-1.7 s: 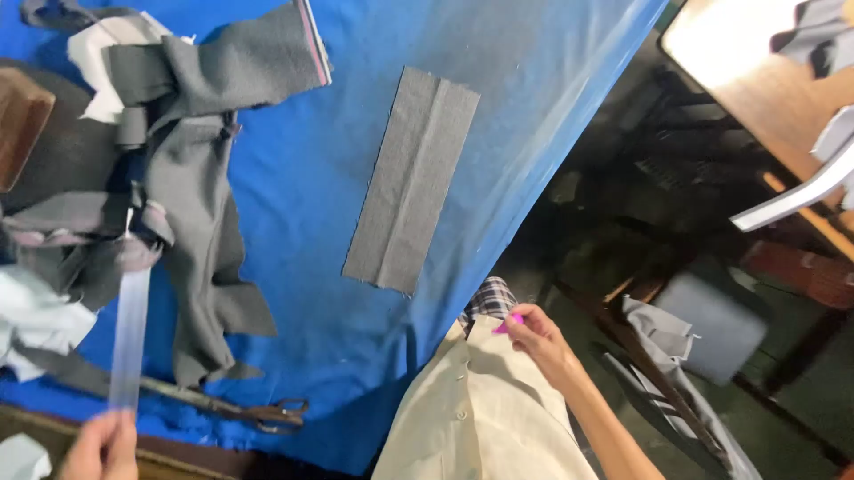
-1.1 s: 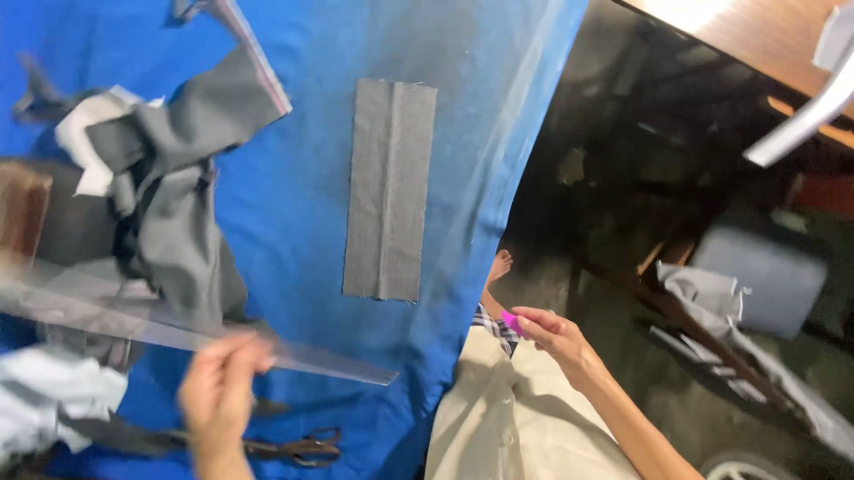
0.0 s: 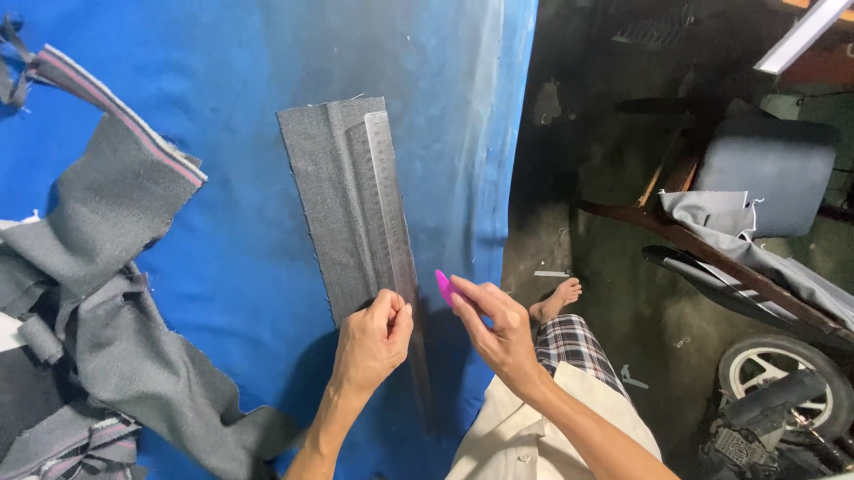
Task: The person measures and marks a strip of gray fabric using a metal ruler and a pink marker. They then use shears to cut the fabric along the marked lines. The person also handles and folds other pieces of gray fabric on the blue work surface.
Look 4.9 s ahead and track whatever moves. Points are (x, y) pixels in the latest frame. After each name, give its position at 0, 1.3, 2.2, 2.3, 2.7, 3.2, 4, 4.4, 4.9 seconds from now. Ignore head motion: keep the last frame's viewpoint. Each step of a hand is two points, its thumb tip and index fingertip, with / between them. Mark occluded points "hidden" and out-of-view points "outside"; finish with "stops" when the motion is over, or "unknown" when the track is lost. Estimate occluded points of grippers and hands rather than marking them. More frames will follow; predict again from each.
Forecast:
metal ruler: (402, 273) (398, 266) (400, 261) (399, 263) (339, 264) (337, 264) (340, 263) (339, 256) (325, 261)
pink tailor's chalk: (444, 287) (416, 228) (424, 312) (437, 371) (485, 341) (495, 339) (374, 254) (344, 215) (408, 393)
left hand: (406, 308)/(398, 324) (403, 307)/(398, 315) (404, 302)/(397, 316) (401, 303)/(395, 318) (351, 309)/(349, 321) (344, 307)/(339, 319) (345, 302)/(347, 315) (348, 299)/(346, 308) (330, 314)/(333, 323)
right hand: (452, 298)/(448, 278) (427, 245)/(422, 227) (437, 336)/(426, 311) (453, 388)/(438, 362) (500, 347)/(487, 335) (504, 347)/(493, 331) (388, 266)/(379, 250) (359, 227)/(348, 211) (434, 407)/(408, 387)

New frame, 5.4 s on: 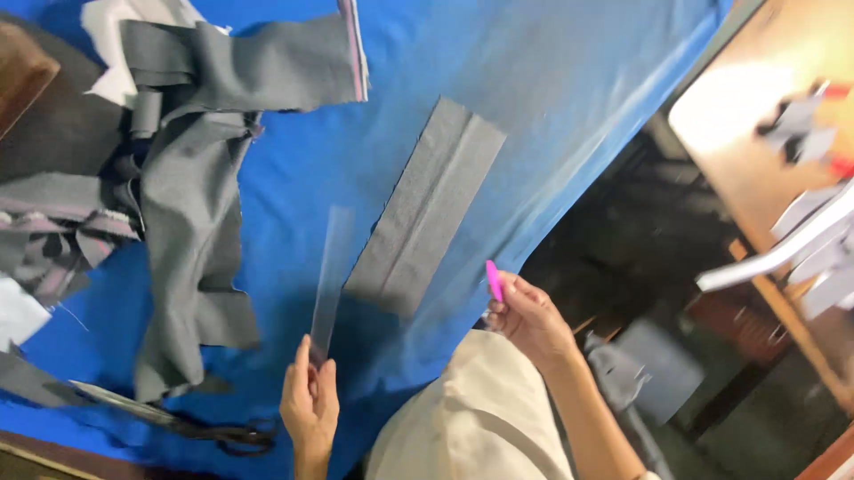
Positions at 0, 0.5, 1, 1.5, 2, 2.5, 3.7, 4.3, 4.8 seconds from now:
metal ruler: (320, 340) (367, 339) (358, 345) (363, 342) (367, 336) (368, 343) (286, 300) stops
pink tailor's chalk: (494, 281) (537, 257) (549, 297) (550, 283) (550, 262) (472, 218) (383, 154) stops
large tailor's shears: (180, 421) (180, 421) (180, 421) (180, 421) (180, 421) (180, 421) (187, 417) (298, 418) (359, 418)
left hand: (330, 363)/(306, 338) (374, 364)/(363, 345) (361, 362)/(356, 343) (368, 354)/(361, 335) (376, 349)/(367, 330) (379, 345)/(371, 324) (257, 414)/(233, 409) unknown
right hand: (506, 288)/(493, 284) (540, 272)/(532, 265) (546, 307)/(546, 303) (547, 297)/(548, 293) (547, 279)/(549, 271) (473, 237)/(469, 227) (458, 178)/(455, 154) (445, 343)/(435, 344) (439, 347)/(428, 343)

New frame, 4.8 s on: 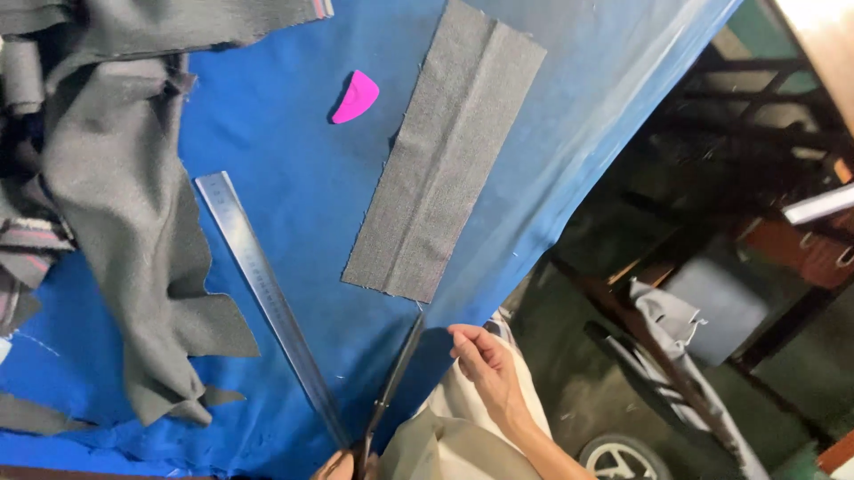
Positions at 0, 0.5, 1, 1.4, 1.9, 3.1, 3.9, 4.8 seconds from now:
large tailor's shears: (383, 400) (385, 390) (393, 391) (393, 392) (399, 377) (407, 342) (411, 332) (369, 370)
gray fabric strip: (444, 153) (444, 153) (442, 167) (441, 167) (440, 164) (434, 170) (432, 174) (450, 160)
left hand: (375, 457)/(373, 440) (383, 434)/(373, 448) (388, 433)/(381, 438) (389, 432)/(382, 442) (395, 412)/(388, 431) (403, 381)/(397, 397) (414, 361)/(408, 376) unknown
right hand: (461, 337)/(448, 332) (443, 313)/(436, 300) (441, 306)/(432, 311) (441, 308)/(431, 313) (440, 306)/(429, 314) (443, 310)/(437, 308) (444, 307)/(439, 305) (432, 322)/(408, 328)

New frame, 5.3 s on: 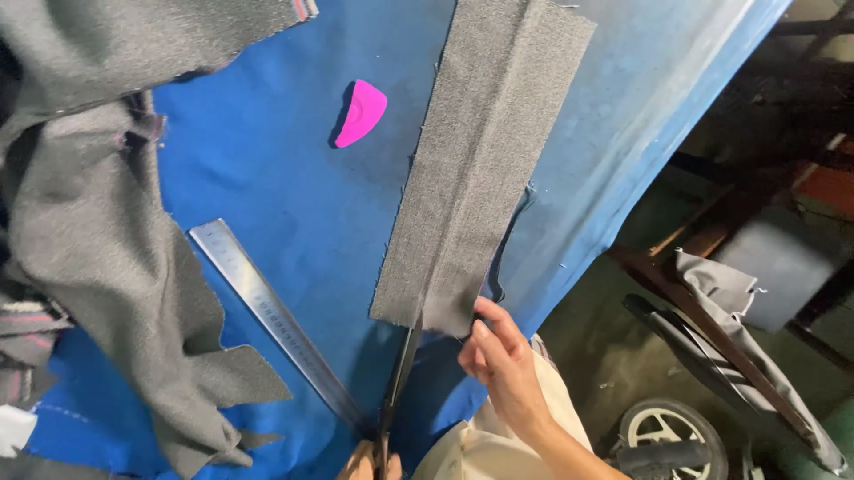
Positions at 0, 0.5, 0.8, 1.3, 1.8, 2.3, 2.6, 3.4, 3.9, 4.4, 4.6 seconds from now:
large tailor's shears: (390, 404) (398, 405) (399, 401) (399, 391) (399, 378) (401, 359) (397, 358) (409, 331) (459, 331) (522, 330) (619, 288)
gray fabric strip: (478, 167) (485, 165) (484, 166) (477, 168) (474, 173) (472, 177) (466, 179) (467, 184) (477, 185) stops
left hand: (388, 451)/(388, 461) (397, 448)/(394, 464) (398, 444)/(392, 466) (402, 437)/(395, 448) (403, 422)/(395, 436) (404, 405)/(395, 419) (401, 405)/(395, 421) (416, 380)/(410, 403) unknown
right hand: (478, 329)/(470, 306) (451, 335)/(466, 347) (450, 335)/(453, 344) (448, 338)/(450, 347) (448, 340)/(451, 349) (448, 341)/(454, 354) (446, 342)/(454, 354) (449, 340)/(456, 351) (442, 410)/(447, 369) (638, 177)/(609, 162) (662, 37)/outside

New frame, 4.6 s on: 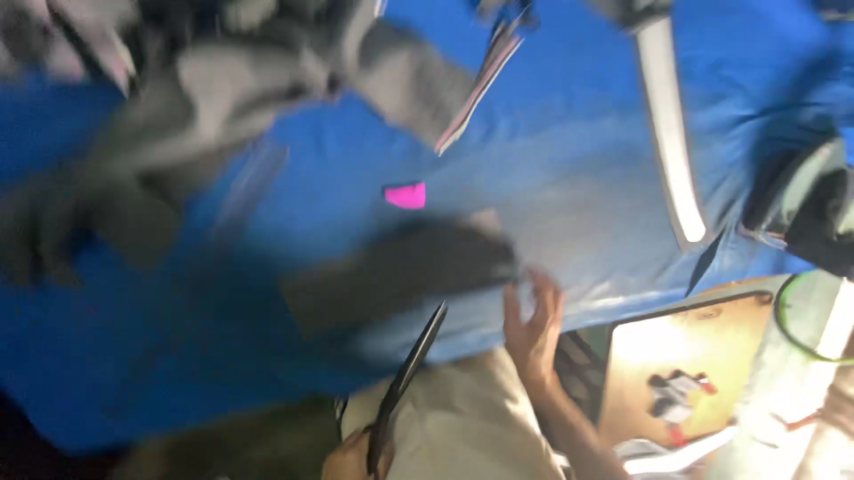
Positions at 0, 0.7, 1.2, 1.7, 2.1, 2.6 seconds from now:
large tailor's shears: (394, 397) (461, 359) (451, 352) (451, 347) (452, 350) (391, 448)
left hand: (381, 446)/(384, 434) (486, 396)/(485, 411) (473, 386)/(476, 399) (474, 381)/(474, 410) (477, 385)/(476, 419) (425, 458)/(429, 464)
right hand: (510, 291)/(530, 273) (502, 270)/(522, 242) (503, 266)/(521, 241) (505, 266)/(520, 241) (505, 268)/(519, 243) (387, 327)/(386, 303)

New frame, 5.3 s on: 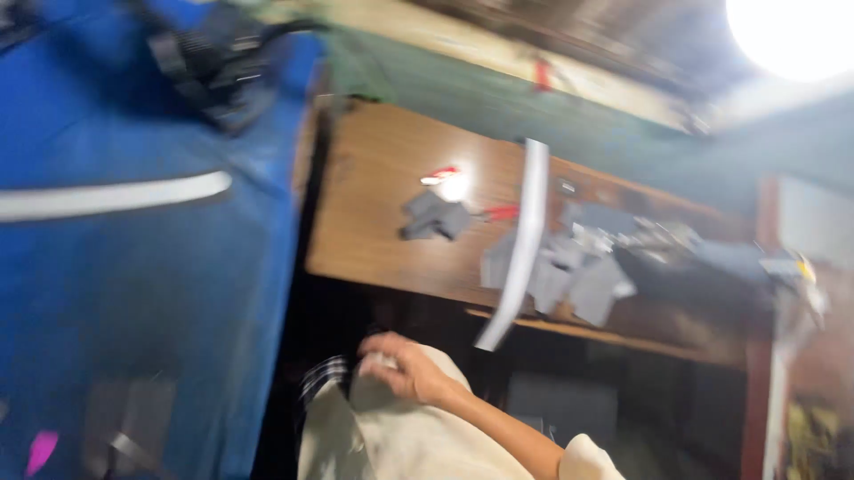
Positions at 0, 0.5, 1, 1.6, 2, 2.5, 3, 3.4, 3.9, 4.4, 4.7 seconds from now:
large tailor's shears: hidden outside (214, 472) (218, 460) (220, 459) (208, 447) outside outside (206, 470) (179, 456) outside
gray fabric strip: (129, 424) (129, 424) (131, 459) (113, 460) (105, 463) (93, 468) (88, 472) (99, 466) (100, 469) (99, 465) (90, 472)
triangular gray fabric scrap: hidden hidden hidden hidden hidden (139, 391) (173, 330) stops
right hand: (377, 364)/(374, 353) (170, 424)/(189, 418) (152, 408)/(154, 418) (134, 411)/(143, 417) (144, 409)/(151, 420) (146, 410)/(150, 420) (142, 425)/(166, 420) (149, 441)/(153, 443) (150, 441)/(154, 446) (148, 440)/(153, 443) (131, 439)/(145, 447)

